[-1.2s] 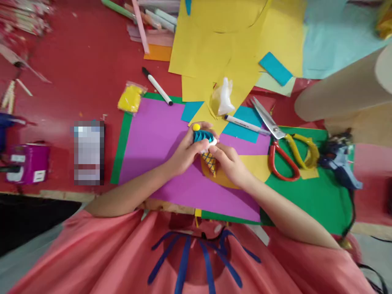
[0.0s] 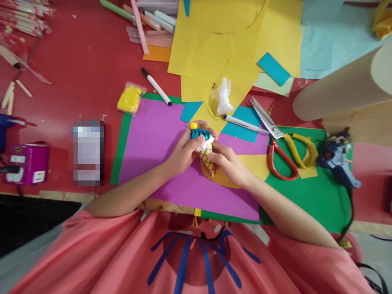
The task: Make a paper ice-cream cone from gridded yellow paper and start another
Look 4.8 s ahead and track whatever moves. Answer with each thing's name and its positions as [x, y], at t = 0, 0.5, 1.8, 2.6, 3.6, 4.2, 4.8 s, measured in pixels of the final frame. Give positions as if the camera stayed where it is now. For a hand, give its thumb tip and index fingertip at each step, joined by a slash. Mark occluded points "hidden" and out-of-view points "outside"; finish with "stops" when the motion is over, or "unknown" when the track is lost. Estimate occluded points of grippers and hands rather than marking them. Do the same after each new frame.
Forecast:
paper ice-cream cone with teal top: [205, 146] [204, 145] [208, 146] [207, 143] [212, 140] stops
left hand: [205, 135]/[207, 126] [203, 135]/[202, 115] [206, 141]/[206, 120] [205, 142]/[203, 116] [211, 148]/[209, 126] [208, 143]/[209, 124] [209, 148]/[209, 125]
right hand: [206, 153]/[203, 156] [201, 154]/[206, 152] [209, 146]/[208, 148] [206, 146]/[214, 149] [210, 144]/[213, 149] [212, 144]/[213, 149] [213, 140]/[214, 148]

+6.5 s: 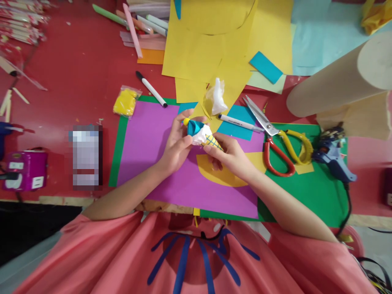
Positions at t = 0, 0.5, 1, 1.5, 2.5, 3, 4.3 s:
left hand: [193, 138]/[194, 113] [206, 147]/[199, 120] [200, 144]/[197, 118] [202, 144]/[197, 119] [202, 144]/[199, 121] [204, 146]/[199, 119] [199, 142]/[195, 117]
right hand: [202, 148]/[207, 149] [208, 140]/[212, 150] [205, 142]/[209, 149] [204, 144]/[211, 150] [201, 146]/[214, 151] [208, 140]/[212, 151] [202, 148]/[211, 148]

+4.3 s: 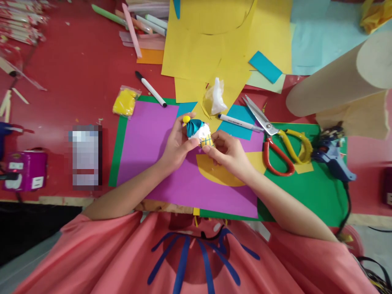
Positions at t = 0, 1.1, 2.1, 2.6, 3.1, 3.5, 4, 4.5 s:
paper ice-cream cone with teal top: [201, 133] [199, 132] [201, 134] [211, 136] [212, 129] [190, 106] [144, 45] [138, 58]
left hand: [199, 142]/[194, 116] [196, 139]/[195, 114] [208, 148]/[192, 125] [211, 152]/[201, 126] [207, 143]/[202, 126] [187, 122]/[180, 107] [142, 56]/[129, 31] [122, 72]/[113, 57]
right hand: [201, 148]/[211, 148] [200, 148]/[205, 150] [221, 127]/[224, 143] [218, 128]/[217, 125] [230, 116]/[225, 119] [226, 125]/[229, 131] [228, 123]/[230, 137] [229, 124]/[233, 135]

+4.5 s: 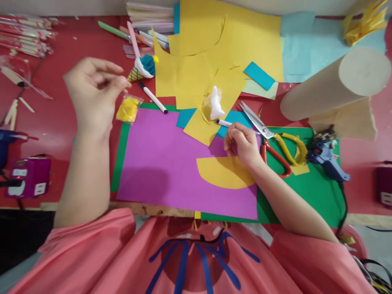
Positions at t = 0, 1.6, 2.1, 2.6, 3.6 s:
curved yellow paper cutout: [225, 172] [195, 152] [194, 131] [198, 136] [201, 143]
left hand: [126, 82]/[119, 69] [192, 132]/[205, 149] [185, 133]/[189, 130] [186, 138]/[194, 135] [196, 153]/[196, 132]
right hand: [227, 128]/[231, 139] [214, 164]/[210, 169] [233, 139]/[229, 141] [226, 139]/[229, 154] [279, 160]/[287, 139]

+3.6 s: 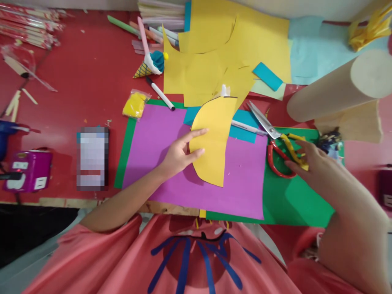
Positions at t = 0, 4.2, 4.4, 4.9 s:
curved yellow paper cutout: [213, 140] [210, 161] [214, 161] [215, 160]
scissors with red and yellow handles: [277, 140] hidden [259, 176] [259, 174]
left hand: [204, 150]/[206, 130] [201, 169]/[202, 132] [204, 169]/[207, 131] [206, 168]/[208, 130]

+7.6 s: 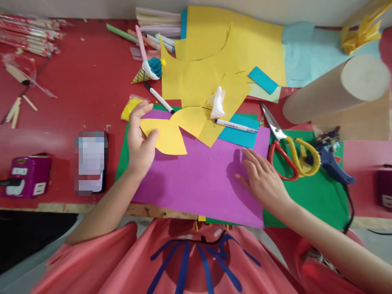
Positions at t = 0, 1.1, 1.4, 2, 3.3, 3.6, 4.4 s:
curved yellow paper cutout: [168, 136] [205, 151] [203, 134] [210, 165] stops
white marker with dark blue end: [236, 126] [236, 126] [236, 126] [234, 127] [226, 150] [230, 155] [246, 163]
left hand: [161, 127]/[153, 105] [205, 149]/[204, 116] [200, 138]/[190, 99] [203, 173]/[208, 178] [210, 156]/[208, 139] [209, 159]/[212, 156] [212, 161]/[217, 155]
right hand: [239, 173]/[238, 160] [232, 139]/[230, 147] [245, 126]/[237, 134] [241, 130]/[235, 127] [221, 160]/[216, 155] [218, 157]/[216, 154] [232, 160]/[224, 162]

